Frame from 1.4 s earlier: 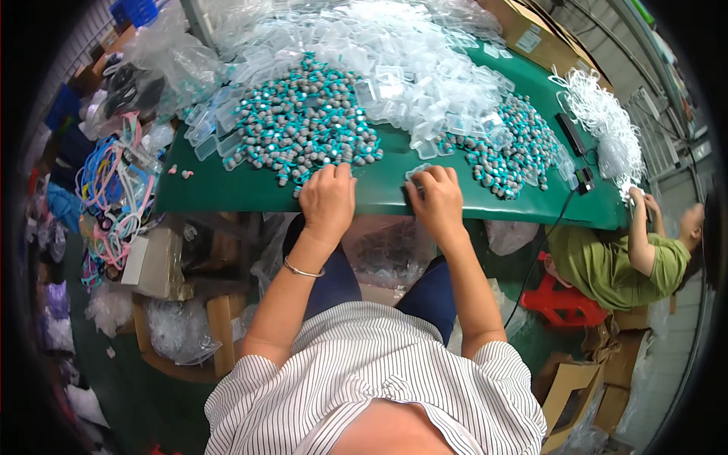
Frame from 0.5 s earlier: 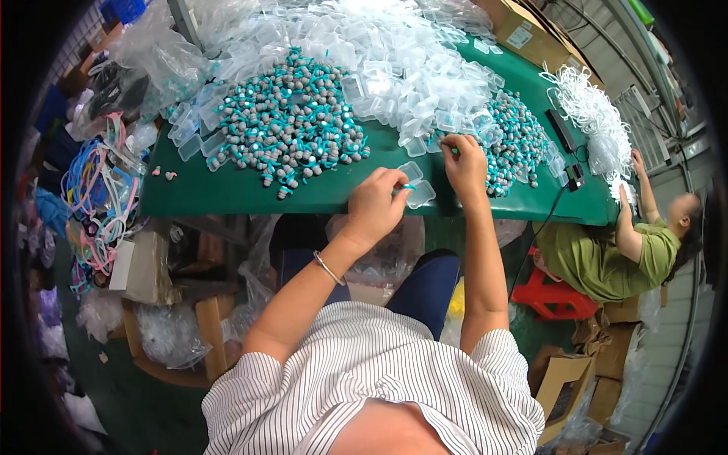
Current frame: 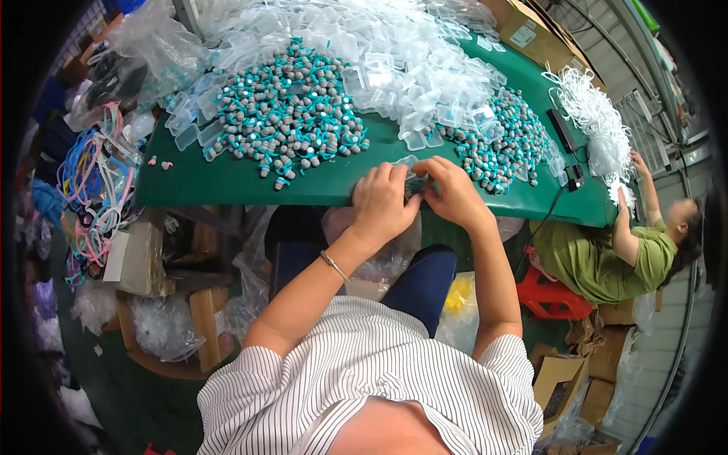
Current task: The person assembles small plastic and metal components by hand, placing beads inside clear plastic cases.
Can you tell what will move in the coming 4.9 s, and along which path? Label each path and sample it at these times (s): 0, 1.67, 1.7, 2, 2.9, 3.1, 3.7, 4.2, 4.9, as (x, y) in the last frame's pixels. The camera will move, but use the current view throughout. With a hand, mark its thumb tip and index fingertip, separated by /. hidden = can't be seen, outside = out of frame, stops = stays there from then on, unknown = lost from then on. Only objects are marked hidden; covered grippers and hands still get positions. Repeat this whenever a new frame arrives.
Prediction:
clear plastic case: hidden (429, 132) (428, 134) (411, 183) (407, 173) stops
teal and grey earplug: hidden hidden hidden hidden hidden hidden hidden (466, 173) (414, 190)
left hand: (416, 196)/(408, 175) (387, 193)/(379, 182) (382, 178)/(374, 168) (369, 147)/(365, 144) (368, 173)/(370, 167) (374, 175)/(375, 167) (402, 187)/(402, 179) (405, 195)/(403, 174) (403, 200)/(402, 177)
right hand: (431, 187)/(418, 173) (435, 126)/(436, 120) (436, 129)/(438, 126) (424, 165)/(426, 164) (468, 166)/(472, 163) (468, 169)/(472, 165) (464, 170)/(464, 169) (461, 171)/(461, 166) (422, 166)/(422, 154)

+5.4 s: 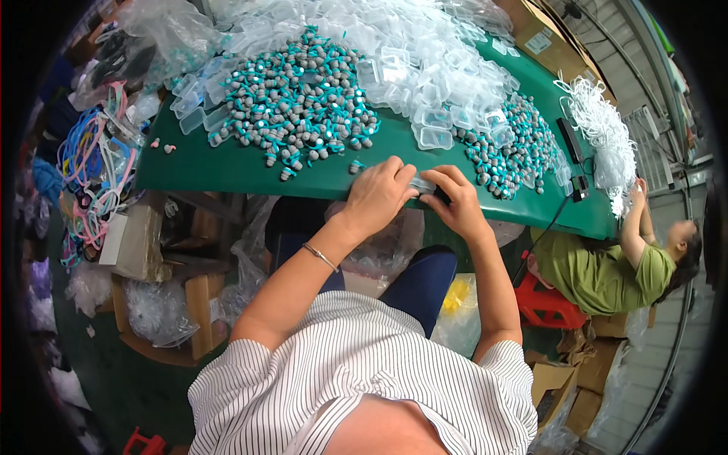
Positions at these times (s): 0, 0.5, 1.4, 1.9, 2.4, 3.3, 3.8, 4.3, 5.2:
clear plastic case: (422, 185) (415, 232) hidden hidden hidden hidden hidden hidden hidden
clear plastic case: (435, 130) (433, 128) (410, 177) (410, 177) (415, 175) (418, 191) hidden hidden hidden
clear plastic case: hidden hidden (433, 135) (433, 135) (433, 135) (433, 135) (417, 153) (409, 168) (411, 163)
teal and grey earplug: (355, 167) (355, 167) (363, 168) (402, 183) (408, 187) hidden hidden hidden hidden
teal and grey earplug: hidden hidden (440, 131) (420, 182) (419, 186) hidden hidden hidden hidden
left hand: (412, 194)/(414, 168) (412, 236)/(402, 227) (362, 171)/(362, 162) (399, 186)/(398, 176) (411, 195)/(408, 174) (411, 197)/(405, 187) (386, 182)/(383, 173) (374, 149)/(371, 140) (400, 174)/(400, 167)
right hand: (423, 195)/(427, 174) (439, 147)/(441, 138) (449, 136)/(447, 129) (427, 183)/(431, 178) (432, 174)/(436, 166) (420, 197)/(420, 185) (417, 177)/(424, 171) (414, 161)/(415, 151) (412, 178)/(417, 172)

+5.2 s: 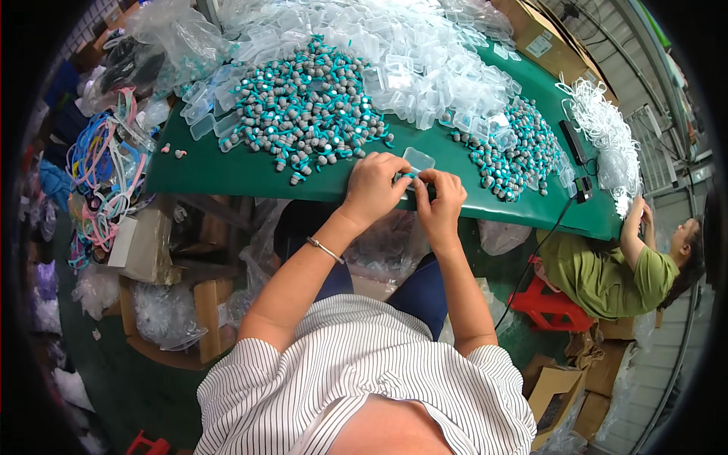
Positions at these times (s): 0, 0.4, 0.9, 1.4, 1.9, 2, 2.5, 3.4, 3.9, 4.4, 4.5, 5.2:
clear plastic case: (415, 167) (408, 167) (413, 176) (418, 188) hidden hidden hidden hidden hidden hidden hidden hidden
clear plastic case: hidden hidden hidden hidden (442, 130) (439, 149) (417, 171) (421, 169) (425, 177) (426, 185) (423, 187) hidden
left hand: (405, 178)/(405, 171) (405, 187)/(406, 166) (407, 186)/(407, 155) (411, 193)/(403, 189) (397, 160)/(393, 151) (391, 146)/(390, 140) (385, 147)/(386, 146) (424, 188)/(418, 169) (418, 196)/(412, 155) (418, 190)/(414, 179) (417, 189)/(411, 183) (360, 155)/(361, 149)
right hand: (416, 182)/(422, 176) (431, 163)/(436, 146) (424, 178)/(425, 158) (418, 169)/(419, 157) (432, 135)/(441, 117) (433, 153)/(438, 134) (454, 144)/(458, 136) (442, 168)/(436, 157) (431, 169)/(432, 155) (426, 196)/(426, 179) (424, 196)/(424, 181) (479, 145)/(482, 138)

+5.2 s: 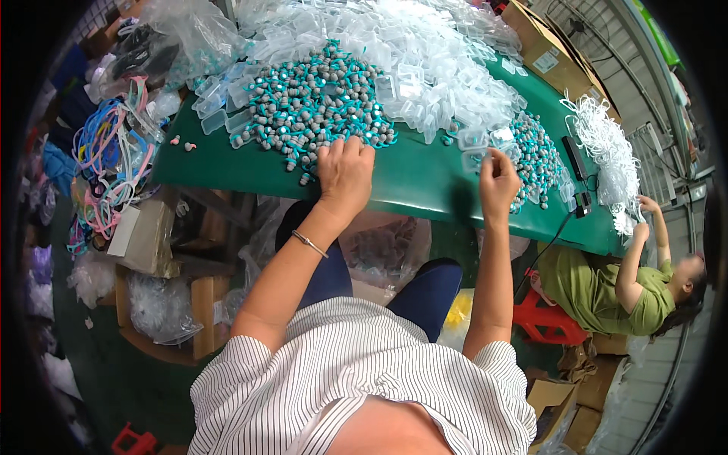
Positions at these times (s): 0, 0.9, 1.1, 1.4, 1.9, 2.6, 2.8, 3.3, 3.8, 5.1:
clear plastic case: (478, 160) (432, 176) (432, 176) (432, 176) (432, 174) (433, 186) (434, 184) (434, 183) (435, 185) (433, 189)
teal and grey earplug: hidden hidden hidden (408, 176) (425, 180) (426, 188) hidden hidden hidden hidden
teal and grey earplug: (447, 140) (446, 139) (447, 140) (451, 153) (441, 185) (434, 191) (431, 191) hidden hidden hidden
left hand: (370, 160)/(370, 154) (386, 177)/(390, 175) (392, 182)/(395, 177) (408, 180)/(410, 172) (424, 186)/(427, 171) (424, 198)/(438, 161) (422, 199)/(439, 175) (424, 200)/(435, 184) (423, 200)/(433, 184) (425, 198)/(432, 177)
right hand: (485, 157)/(488, 151) (449, 146)/(452, 136) (448, 144)/(450, 138) (451, 160)/(454, 155) (443, 188)/(443, 180) (444, 181)/(443, 168) (446, 187)/(447, 174) (439, 202)/(439, 191) (448, 200)/(448, 190) (434, 199)/(443, 168)

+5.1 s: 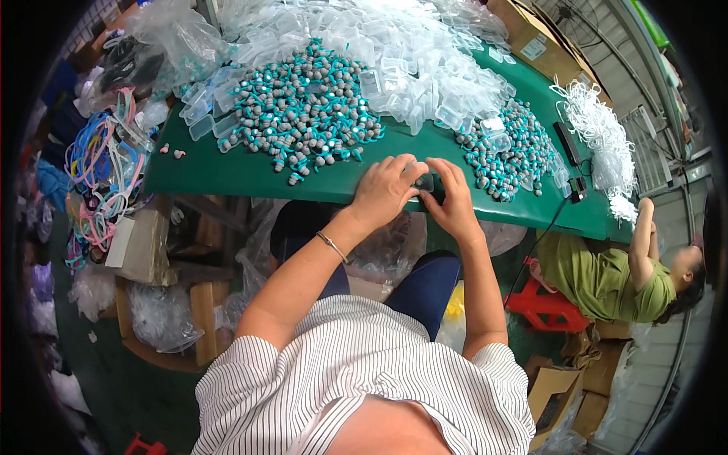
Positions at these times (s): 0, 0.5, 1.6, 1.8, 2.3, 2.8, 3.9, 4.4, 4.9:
clear plastic case: (424, 182) (410, 184) hidden hidden hidden hidden hidden hidden hidden
clear plastic case: hidden hidden (429, 169) (429, 169) (429, 169) (430, 169) (426, 179) (419, 233) hidden
clear plastic case: hidden hidden hidden hidden hidden hidden hidden (415, 113) (426, 174)
teal and grey earplug: hidden hidden (386, 170) (392, 170) (405, 170) (418, 171) hidden hidden hidden
teal and grey earplug: hidden hidden hidden (469, 143) (460, 162) (449, 186) hidden hidden hidden
left hand: (417, 191)/(423, 169) (409, 189)/(404, 182) (382, 171)/(383, 165) (391, 168)/(389, 162) (404, 174)/(402, 166) (420, 174)/(417, 167) (422, 182)/(416, 173) (417, 235)/(409, 226) (309, 183)/(303, 170)
right hand: (427, 191)/(434, 160) (418, 184)/(415, 176) (454, 162)/(459, 161) (465, 144)/(470, 141) (461, 136)/(465, 135) (446, 179)/(442, 172) (427, 187)/(429, 172) (425, 113)/(417, 102) (433, 154)/(420, 146)

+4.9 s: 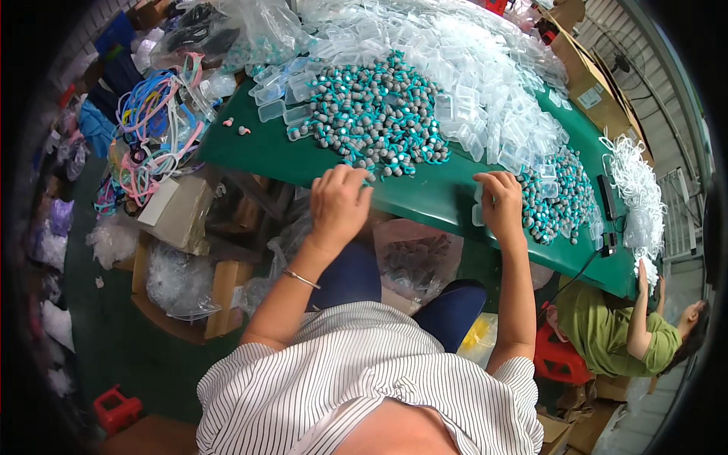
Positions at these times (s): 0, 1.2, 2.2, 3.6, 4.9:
clear plastic case: (480, 205) (466, 208) (465, 216) hidden hidden
clear plastic case: hidden hidden hidden (495, 187) (471, 204)
teal and grey earplug: (367, 182) (454, 209) (456, 215) hidden hidden
teal and grey earplug: hidden (502, 189) (469, 221) hidden hidden
left hand: (370, 190)/(368, 177) (451, 212)/(454, 203) (458, 228)/(462, 200) (436, 157)/(438, 155) (462, 208)/(463, 201)
right hand: (488, 187)/(478, 177) (506, 191)/(508, 187) (474, 218)/(475, 202) (508, 190)/(511, 181) (515, 198)/(516, 196)

